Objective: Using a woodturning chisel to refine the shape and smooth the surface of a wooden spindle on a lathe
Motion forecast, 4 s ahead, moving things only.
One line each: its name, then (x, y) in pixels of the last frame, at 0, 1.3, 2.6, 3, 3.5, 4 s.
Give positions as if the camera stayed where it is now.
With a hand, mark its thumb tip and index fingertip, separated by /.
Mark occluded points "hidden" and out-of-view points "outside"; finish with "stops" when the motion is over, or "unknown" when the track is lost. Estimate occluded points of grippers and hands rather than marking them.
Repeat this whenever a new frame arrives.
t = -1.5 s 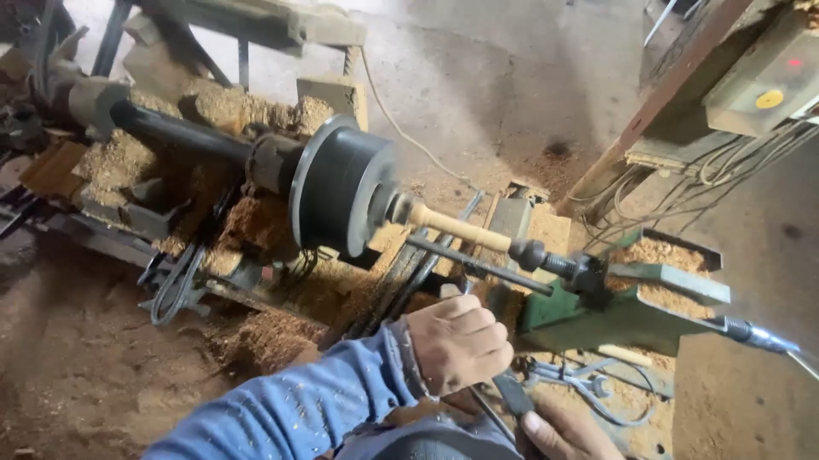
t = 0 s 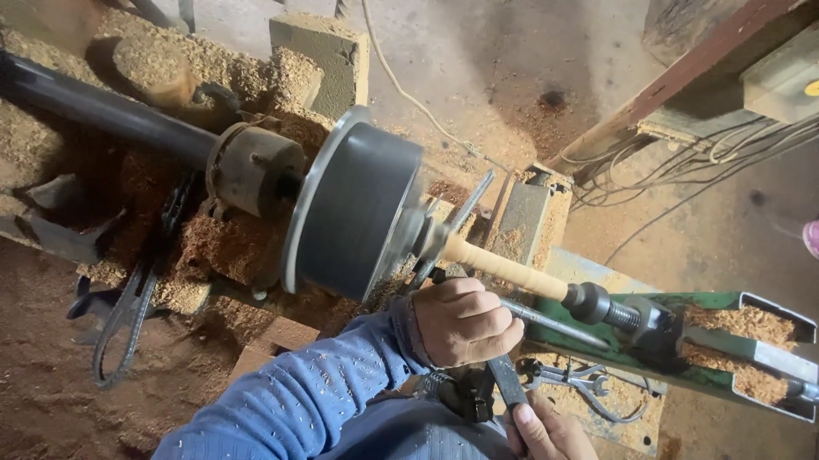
flat steel woodturning chisel: (499, 365) (490, 368) (487, 369) (488, 366) (522, 397) (502, 371)
left hand: (504, 332)/(520, 325) (499, 334)/(512, 329) (497, 335)/(510, 331) (495, 329)/(507, 323) (542, 377)/(538, 371) (514, 348)/(531, 340)
right hand: (514, 404)/(512, 440) (507, 411)/(493, 436) (500, 415)/(490, 441) (506, 409)/(495, 431) (540, 440)/(530, 459) (514, 415)/(508, 449)

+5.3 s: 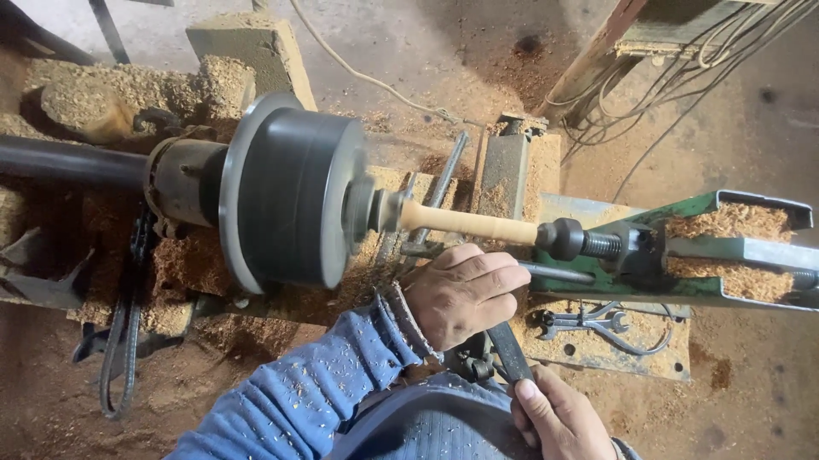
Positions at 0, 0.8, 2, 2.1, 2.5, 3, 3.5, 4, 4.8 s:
flat steel woodturning chisel: (500, 335) (522, 343) (546, 351) (547, 351) (554, 353) (562, 355) (565, 356) (567, 355) (551, 350)
left hand: (504, 303)/(510, 305) (533, 318)/(541, 315) (564, 329)/(569, 331) (567, 329)/(571, 334) (574, 333)/(577, 335) (582, 335)/(582, 337) (583, 335)/(579, 340) (594, 333)/(581, 336) (566, 329)/(556, 334)
right hand: (520, 379)/(517, 406) (538, 387)/(538, 414) (556, 394)/(561, 431) (558, 396)/(557, 427) (564, 400)/(566, 430) (572, 403)/(572, 434) (573, 406)/(575, 435) (575, 403)/(576, 439) (560, 398)/(561, 428)

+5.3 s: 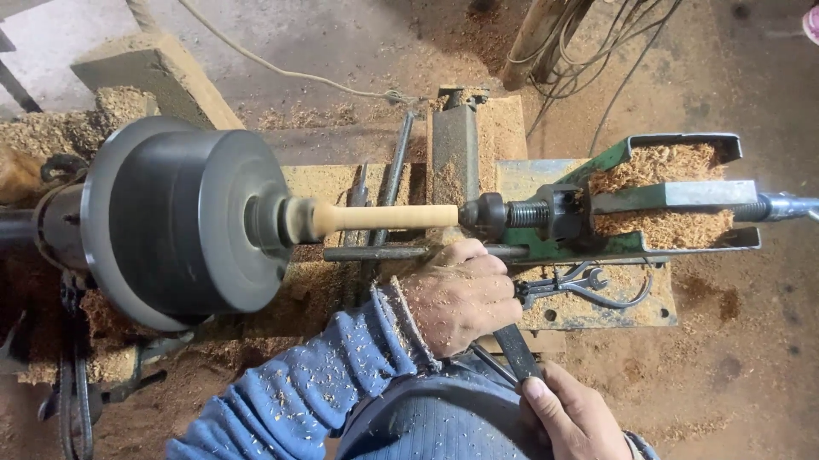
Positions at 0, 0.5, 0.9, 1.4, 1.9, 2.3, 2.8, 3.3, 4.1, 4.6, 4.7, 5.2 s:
flat steel woodturning chisel: (507, 332) (506, 331) (480, 329) (461, 328) (448, 326) (437, 332) (406, 317) (396, 314) (411, 313) (422, 314) (424, 313) (412, 313)
left hand: (512, 313)/(498, 318) (506, 309)/(499, 315) (472, 305)/(468, 312) (449, 300)/(450, 313) (433, 301)/(435, 312) (414, 310)/(430, 313) (350, 282)/(363, 319) (340, 267)/(373, 277) (359, 265)/(385, 278) (376, 263)/(390, 296) (383, 263)/(391, 299) (363, 263)/(381, 296)
right hand: (527, 379)/(537, 411) (528, 376)/(533, 415) (506, 372)/(510, 405) (489, 371)/(496, 404) (479, 370)/(490, 405) (473, 374)/(486, 404) (449, 371)/(457, 402) (434, 370)/(441, 403) (448, 373)/(463, 406) (458, 372)/(469, 404) (462, 372)/(474, 409) (450, 369)/(454, 396)

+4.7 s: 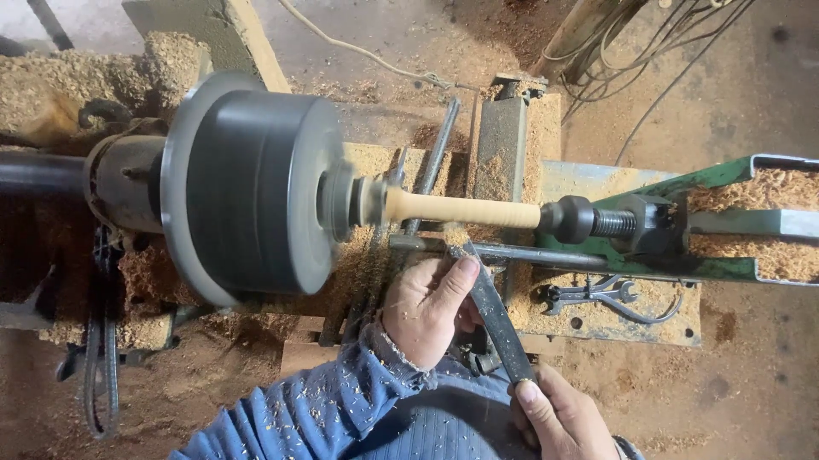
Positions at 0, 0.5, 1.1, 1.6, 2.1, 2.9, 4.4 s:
flat steel woodturning chisel: (494, 317) (481, 315) (465, 312) (461, 310) (459, 311) (476, 314) (532, 325)
left hand: (472, 262)/(471, 300) (451, 259)/(458, 296) (426, 256)/(433, 295) (421, 261)/(428, 284) (416, 258)/(423, 289) (443, 262)/(452, 275) (525, 270)/(497, 312)
right hand: (521, 381)/(529, 418) (509, 376)/(508, 403) (495, 374)/(495, 402) (493, 373)/(495, 401) (491, 372)/(495, 403) (507, 375)/(511, 407) (550, 387)/(557, 417)

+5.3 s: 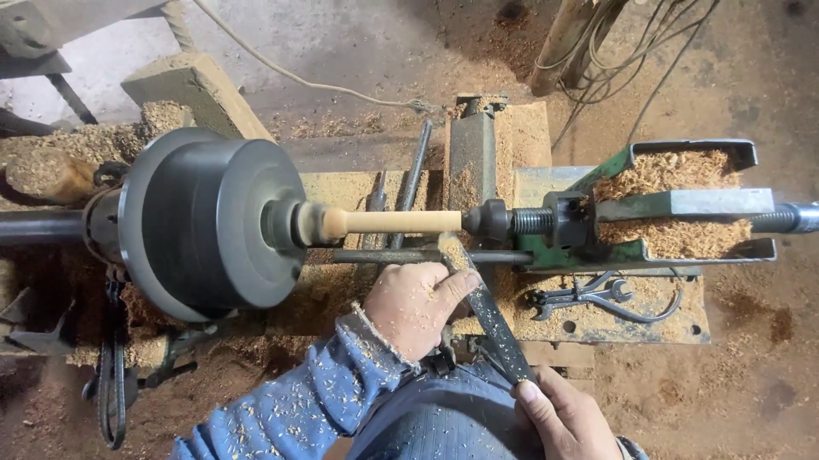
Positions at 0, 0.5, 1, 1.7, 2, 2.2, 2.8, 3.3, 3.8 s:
flat steel woodturning chisel: (493, 321) (509, 315) (488, 332) (381, 366) hidden hidden hidden (309, 277) (309, 277)
left hand: (476, 274)/(435, 310) (486, 279)/(445, 307) (428, 317)/(421, 342) (298, 347)/(321, 347) (311, 287)/(330, 312) (322, 263)/(322, 263) (322, 264)/(315, 244) (346, 357)/(336, 338) (341, 358)/(327, 344)
right hand: (521, 385)/(525, 409) (526, 385)/(531, 417) (505, 393)/(512, 409) outside/(420, 417) outside/(448, 433) (514, 450)/(512, 431) (589, 421)/(591, 417) (565, 404)/(566, 395) (559, 425)/(548, 413)

